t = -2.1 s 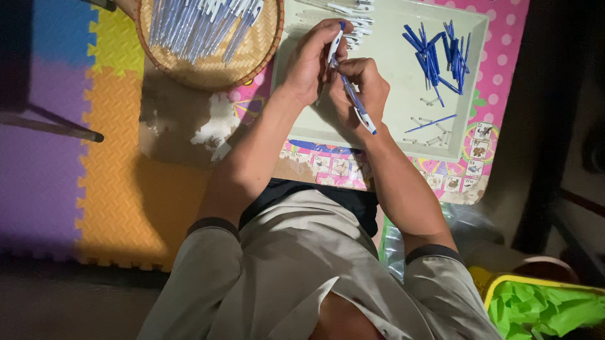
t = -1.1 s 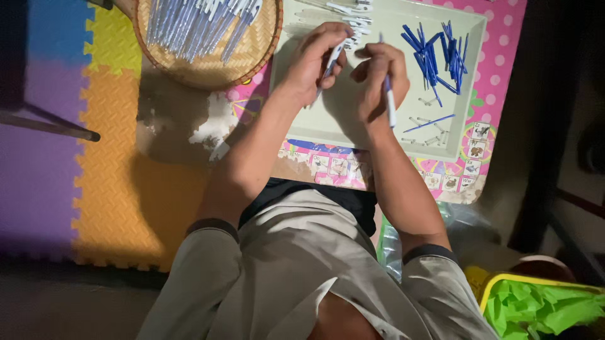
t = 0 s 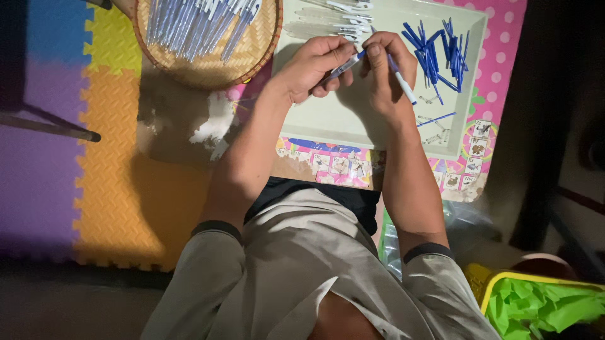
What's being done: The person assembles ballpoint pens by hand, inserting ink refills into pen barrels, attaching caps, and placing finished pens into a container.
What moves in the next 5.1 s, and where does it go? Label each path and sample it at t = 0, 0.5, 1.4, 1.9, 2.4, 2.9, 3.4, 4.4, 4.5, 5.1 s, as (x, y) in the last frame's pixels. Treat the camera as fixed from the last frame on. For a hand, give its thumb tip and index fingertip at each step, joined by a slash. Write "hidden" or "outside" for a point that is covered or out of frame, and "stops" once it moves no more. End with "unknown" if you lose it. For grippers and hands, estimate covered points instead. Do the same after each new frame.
blue and white ballpoint pen: (397, 72) (439, 59) (417, 60) (481, 65) (426, 72) (481, 67) (476, 74) (469, 65) (461, 67) (398, 69)
clear pen barrel with white clip: (338, 71) (328, 72) (323, 75) (322, 72) (328, 80) (314, 89) (345, 85) (322, 39) (324, 44) hidden
blue pen plunger: (360, 56) (393, 41) (371, 64) hidden hidden hidden hidden hidden hidden hidden
thin blue ink refill: hidden (361, 55) (358, 57) (365, 50) (369, 59) (422, 58) (420, 61) hidden hidden hidden
left hand: (353, 48)/(353, 56) (348, 51)/(351, 58) (346, 58)/(357, 58) (345, 56)/(356, 58) (348, 63)/(360, 65) (350, 60)/(353, 66) (365, 86)/(360, 90) (341, 54)/(355, 31) (338, 57)/(359, 30) (342, 54)/(355, 27)
right hand: (372, 45)/(365, 48) (419, 25)/(411, 35) (378, 40)/(376, 48) (463, 40)/(462, 40) (401, 35)/(393, 52) (460, 28)/(450, 50) (460, 25)/(455, 46) (456, 39)/(462, 44) (454, 40)/(459, 42) (396, 45)/(399, 33)

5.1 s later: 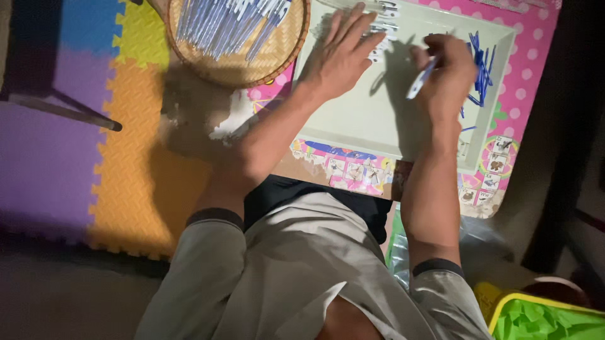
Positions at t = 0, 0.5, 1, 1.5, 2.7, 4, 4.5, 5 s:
blue and white ballpoint pen: (423, 76) (388, 67) (386, 64) (386, 69) (408, 91) (392, 97) (383, 101) (376, 106)
clear pen barrel with white clip: hidden hidden hidden hidden (370, 34) (355, 58) stops
left hand: (366, 58)/(381, 33) (370, 59)/(367, 13) (367, 60)/(375, 13) (363, 47)/(363, 4) (377, 31)/(369, 26) (367, 27)/(381, 37) (367, 28)/(381, 35) (364, 30)/(378, 30)
right hand: (422, 53)/(427, 41) (378, 65)/(386, 35) (380, 62)/(388, 29) (378, 64)/(387, 32) (390, 68)/(393, 63) (366, 75)/(371, 74) (366, 73)/(366, 73) (359, 76)/(364, 74)

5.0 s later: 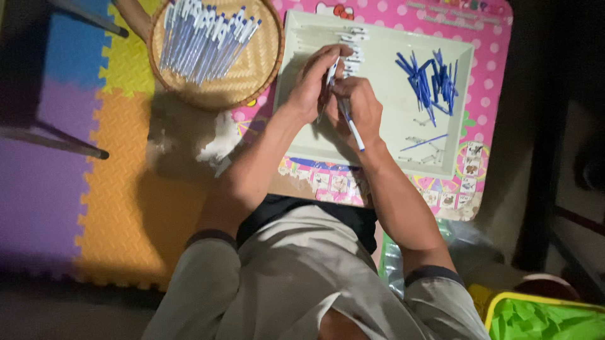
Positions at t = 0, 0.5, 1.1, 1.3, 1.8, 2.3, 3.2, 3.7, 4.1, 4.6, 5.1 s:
blue and white ballpoint pen: (350, 123) (389, 100) (411, 100) (422, 95) (460, 84) (417, 95) (489, 94) (500, 92) (487, 92) (454, 89) (389, 107)
clear pen barrel with white clip: (329, 83) (335, 102) (324, 104) (324, 102) (318, 100) (320, 107) (326, 103) (321, 82) stops
blue pen plunger: hidden (354, 86) (372, 78) (387, 70) hidden hidden hidden hidden hidden hidden hidden
thin blue ink refill: hidden hidden hidden (359, 83) (355, 79) (363, 88) (424, 88) (446, 80) (433, 105) hidden hidden
left hand: (335, 55)/(347, 55) (354, 80)/(350, 83) (351, 80)/(349, 91) (347, 82)/(353, 89) (341, 81)/(345, 88) (345, 89)/(355, 95) (348, 108)/(346, 109) (388, 136)/(394, 120) (343, 72)/(355, 54) (253, 52)/(256, 43) (250, 44)/(245, 45)
right hand: (332, 96)/(336, 94) (365, 76)/(360, 81) (392, 69)/(381, 68) (413, 62)/(402, 63) (441, 56)/(438, 74) (386, 72)/(383, 80) (463, 65)/(455, 79) (492, 63)/(479, 74) (463, 66)/(463, 86) (448, 52)/(446, 62) (375, 74)/(364, 69)

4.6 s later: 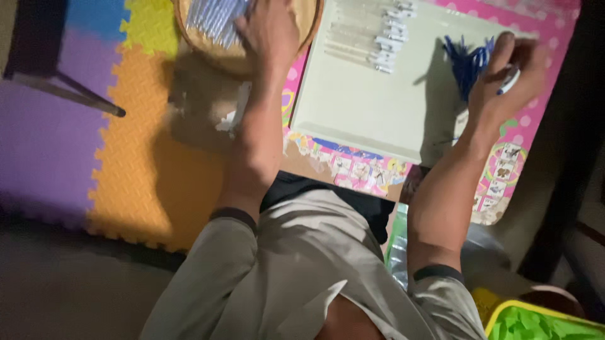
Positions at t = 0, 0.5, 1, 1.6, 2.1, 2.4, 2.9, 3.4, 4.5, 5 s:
blue and white ballpoint pen: (509, 80) (434, 94) (443, 100) (418, 100) (403, 102) (399, 100) (395, 99) (397, 100) (392, 97) (397, 98)
clear pen barrel with white clip: hidden hidden hidden (382, 48) (362, 58) (359, 65) (351, 67) (356, 68) (343, 53) (347, 70)
left hand: (286, 16)/(291, 7) (284, 8)/(278, 7) outside (378, 53)/(403, 14) (367, 57)/(384, 39) (375, 30)/(381, 32) (365, 32)/(373, 36) (370, 32)/(377, 36) (363, 11)/(366, 16) (361, 35)/(368, 35)
right hand: (511, 36)/(505, 49) (427, 54)/(412, 47) (433, 63)/(408, 49) (400, 74)/(406, 72) (380, 78)/(384, 72) (377, 77)/(383, 68) (378, 79)/(384, 71) (380, 77)/(385, 70) stops

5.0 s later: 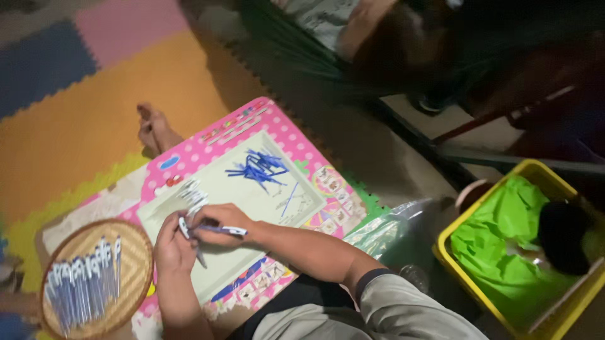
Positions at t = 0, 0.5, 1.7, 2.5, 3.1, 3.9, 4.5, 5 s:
blue and white ballpoint pen: (217, 229) (212, 233) (216, 236) (210, 221) (221, 214) (226, 203) (218, 211) (224, 215)
clear pen barrel with white clip: (191, 239) (185, 235) (188, 235) (192, 244) (194, 242) (194, 234) (189, 239) (177, 245)
left hand: (178, 218)/(183, 213) (170, 215)/(179, 210) (175, 215)/(182, 210) (187, 217)/(186, 216) (191, 217)/(192, 222) (195, 224)/(200, 212) (192, 216)/(196, 222) (194, 217)/(197, 214)
right hand: (194, 233)/(192, 227) (186, 238)/(191, 233) (191, 238)/(198, 235) (180, 223)/(182, 220) (187, 217)/(189, 220) (200, 208)/(206, 212) (193, 210)/(196, 215) (192, 224)/(195, 225)

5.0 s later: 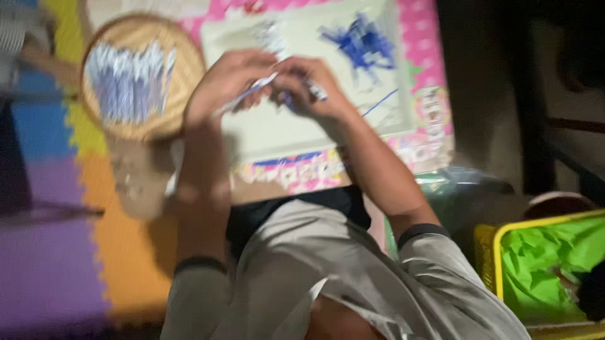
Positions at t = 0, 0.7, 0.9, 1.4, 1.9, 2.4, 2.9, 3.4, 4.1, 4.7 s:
blue and white ballpoint pen: (312, 88) (302, 90) (296, 91) (307, 85) (310, 74) (329, 71) (458, 84) (452, 103) (407, 88) (403, 87)
clear pen barrel with white clip: (246, 93) (244, 89) (237, 93) (248, 50) (243, 42) (191, 50) (184, 48) (233, 69) (313, 82) (282, 86)
blue pen plunger: (287, 100) (282, 106) (280, 106) (287, 98) (292, 91) (304, 78) hidden hidden hidden hidden
left hand: (276, 71)/(280, 68) (277, 77)/(276, 64) (278, 86)/(278, 72) (263, 65)/(270, 36) (262, 44)/(260, 33) (195, 48)/(207, 36) (228, 44)/(208, 49) (260, 65)/(244, 66) (318, 123)/(308, 110) (283, 82)/(291, 85)
right hand: (274, 79)/(274, 81) (267, 89)/(272, 91) (264, 94)/(275, 100) (276, 72)/(278, 79) (278, 71)/(270, 58) (293, 57)/(292, 55) (521, 59)/(530, 65) (431, 60)/(419, 52) (396, 58)/(394, 55) (387, 60)/(387, 61)

